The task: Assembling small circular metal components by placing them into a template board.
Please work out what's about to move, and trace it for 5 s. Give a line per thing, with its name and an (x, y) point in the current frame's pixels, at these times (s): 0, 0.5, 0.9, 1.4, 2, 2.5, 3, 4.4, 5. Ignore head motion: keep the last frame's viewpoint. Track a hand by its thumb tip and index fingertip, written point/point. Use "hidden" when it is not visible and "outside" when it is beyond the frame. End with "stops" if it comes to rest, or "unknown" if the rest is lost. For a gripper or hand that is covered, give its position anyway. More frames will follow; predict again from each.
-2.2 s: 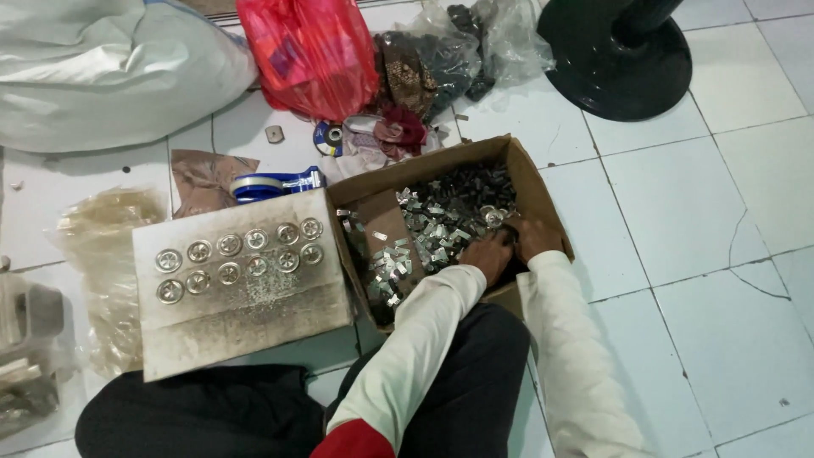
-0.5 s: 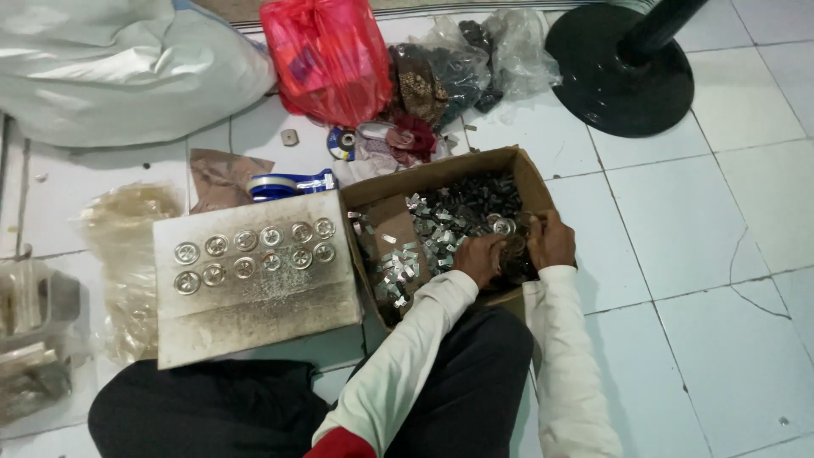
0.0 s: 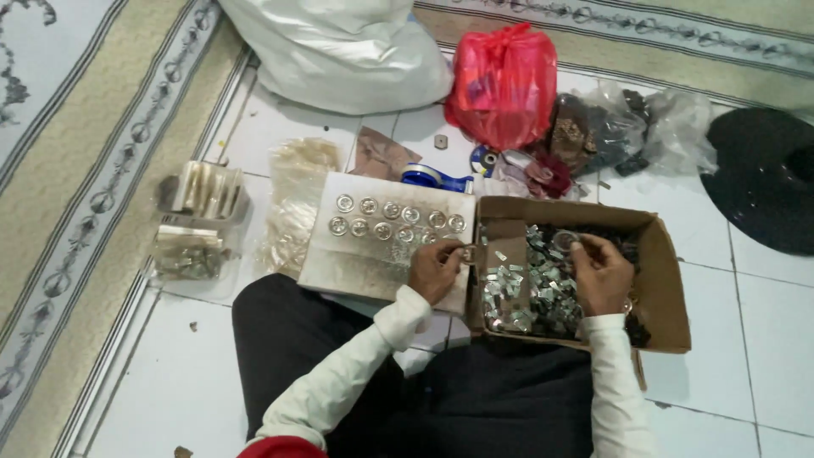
round metal disc: (466, 254) (326, 256) (330, 253) (319, 256) stops
round metal disc: (566, 242) (354, 258) (347, 257) stops
left hand: (459, 250)/(463, 244) (321, 251)/(321, 247) (325, 250)/(320, 245) (461, 260)/(462, 254) (593, 332)/(595, 332) (605, 321)/(600, 326) (600, 298)/(610, 295) (365, 263)/(363, 256) (590, 321)/(597, 321)
right hand: (577, 246)/(583, 237) (361, 256)/(366, 249) (354, 256)/(359, 246) (529, 244)/(529, 238) (629, 308)/(627, 310) (643, 295)/(645, 309) (654, 283)/(656, 279) (409, 256)/(412, 249) (635, 308)/(642, 310)

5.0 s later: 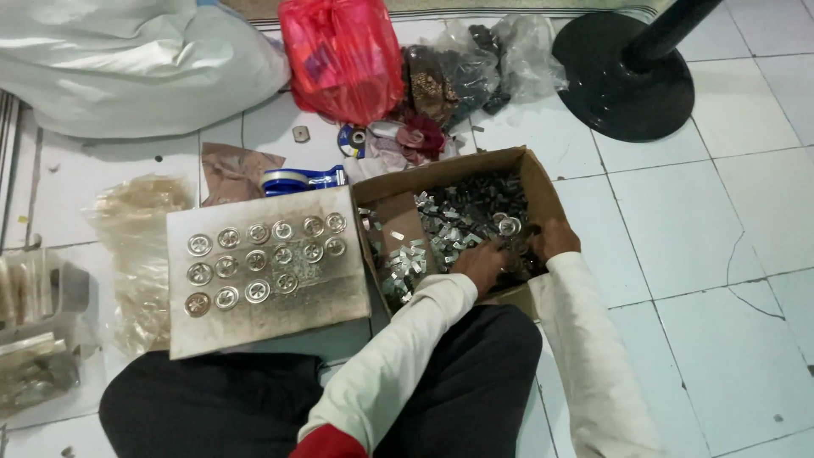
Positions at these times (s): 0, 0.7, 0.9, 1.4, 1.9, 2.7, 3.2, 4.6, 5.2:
small clear plastic bag: hidden hidden hidden hidden hidden hidden hidden (157, 248) (134, 264)
round metal disc: hidden hidden hidden (506, 227) (379, 268) (325, 286) stops
round metal disc: hidden hidden hidden (523, 226) (465, 226) (343, 287) stops
left hand: (496, 264)/(502, 262) (505, 273)/(498, 275) (508, 266)/(509, 260) (504, 245)/(503, 246) (374, 268)/(373, 262) (322, 286)/(319, 283) (234, 321)/(223, 323) (159, 265)/(155, 259) (100, 262)/(107, 247)
right hand: (531, 237)/(538, 236) (529, 242)/(531, 241) (526, 240)/(526, 237) (532, 223)/(529, 217) (472, 220)/(476, 212) (344, 283)/(346, 279) (353, 275)/(356, 267) (192, 230)/(189, 225) (131, 232)/(121, 215)

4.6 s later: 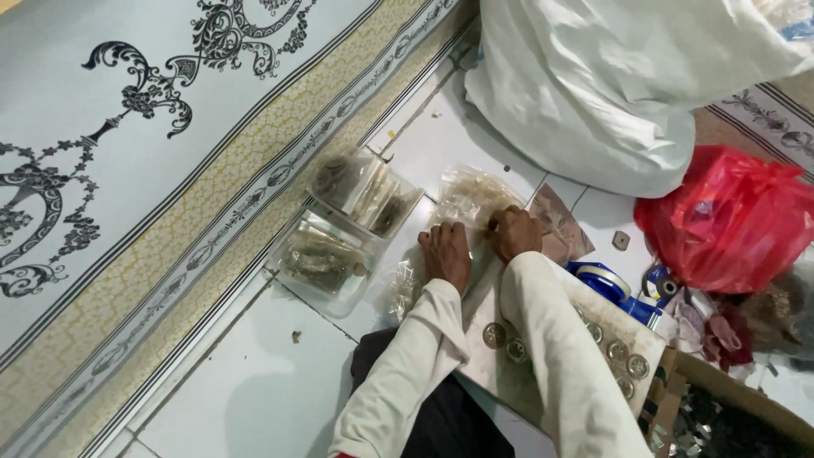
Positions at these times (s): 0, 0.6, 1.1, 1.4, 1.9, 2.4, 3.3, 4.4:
small clear plastic bag: (460, 226) (479, 247) (516, 267) (581, 333) outside outside outside (584, 413)
left hand: (460, 245)/(460, 237) (461, 225)/(476, 219) (497, 239)/(505, 224) (559, 296)/(557, 280) (660, 428)/(653, 428) (668, 418)/(664, 404) (627, 428)/(643, 428) (581, 380)/(581, 367)
right hand: (491, 232)/(491, 227) (502, 225)/(505, 206) (547, 254)/(545, 254) (619, 337)/(619, 308) outside/(656, 436) (683, 437)/(692, 433) outside/(690, 418) (595, 339)/(608, 329)

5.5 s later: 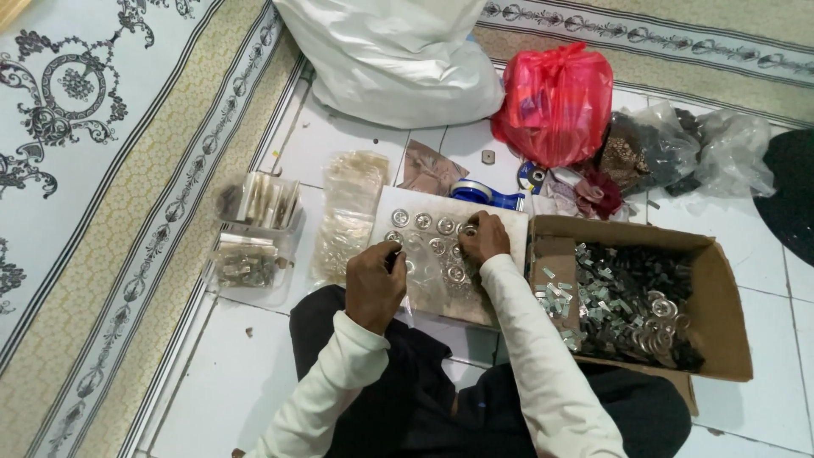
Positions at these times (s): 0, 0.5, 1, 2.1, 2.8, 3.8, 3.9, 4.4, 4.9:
small clear plastic bag: (422, 280) (424, 281) (433, 297) (378, 291) (375, 290) (407, 291) (416, 294) (418, 294) (431, 302)
round metal disc: (401, 218) (401, 218) (401, 218) (401, 218) (401, 218) (449, 227) (431, 265) hidden hidden
round metal disc: (424, 221) (424, 221) (424, 221) (425, 220) (438, 206) hidden hidden hidden hidden
round metal disc: (467, 230) (481, 219) hidden hidden hidden hidden hidden hidden hidden
left hand: (405, 256)/(402, 249) (408, 255)/(405, 249) (424, 256)/(427, 256) (355, 269)/(357, 264) (354, 268)/(359, 263) (385, 269)/(387, 263) (392, 264)/(394, 260) (400, 265)/(402, 261) (418, 285)/(417, 260)
right hand: (460, 235)/(472, 222) (470, 218)/(483, 208) (434, 265)/(430, 254) (425, 227)/(426, 209) (432, 211)/(442, 188) (440, 230)/(457, 208) (423, 274)/(436, 246) (428, 295)/(419, 277) (441, 307)/(439, 310)

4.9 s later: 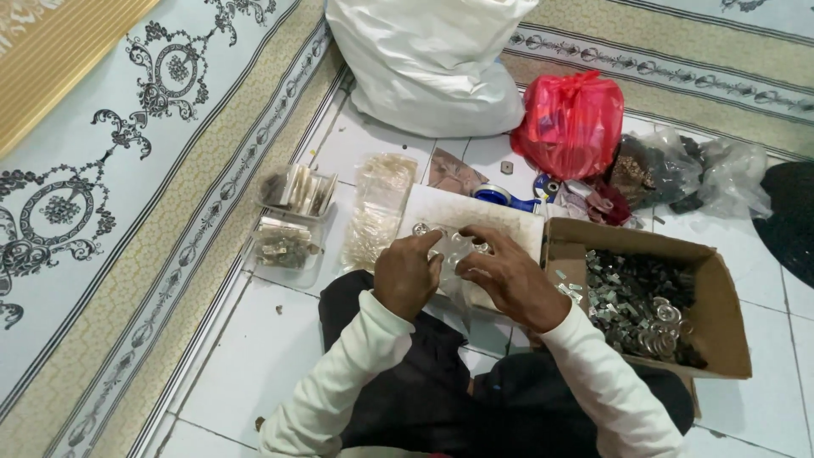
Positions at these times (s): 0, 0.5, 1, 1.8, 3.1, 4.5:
small clear plastic bag: (453, 271) (468, 273) (469, 287) (449, 266) (441, 259) (420, 254)
left hand: (441, 260)/(440, 238) (455, 255)/(457, 239) (458, 260)/(456, 258) (436, 241)/(439, 239) (426, 234)/(428, 231) (399, 230)/(403, 226)
right hand: (464, 270)/(462, 273) (491, 294)/(490, 295) (535, 238)/(535, 224) (514, 262)/(526, 250) (474, 252)/(486, 240) (456, 244)/(466, 232)

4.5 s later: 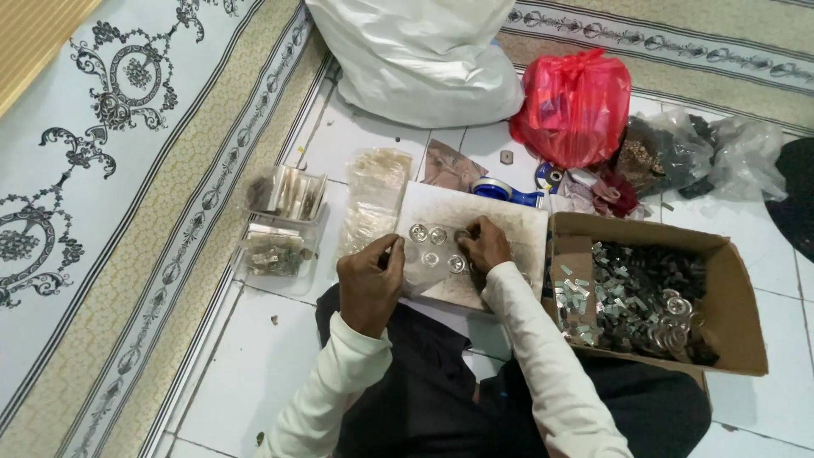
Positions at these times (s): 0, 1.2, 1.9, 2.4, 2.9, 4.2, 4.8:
small clear plastic bag: (422, 267) (411, 265) (425, 265) (420, 264) (433, 263) (458, 268) (449, 268)
round metal disc: (418, 233) (435, 221) hidden hidden hidden hidden hidden
round metal disc: hidden hidden hidden (480, 265) (480, 265) (501, 246) hidden
left hand: (398, 242)/(402, 237) (386, 236)/(390, 234) (403, 234)/(405, 232) (396, 236)/(398, 231) (410, 234)/(414, 229) (438, 238)/(441, 235) (426, 237)/(431, 235)
right hand: (459, 243)/(468, 229) (427, 228)/(440, 216) (451, 237)/(447, 225) (517, 285)/(515, 249) (523, 289)/(525, 260) (492, 251)/(509, 242) (483, 226)/(485, 222)

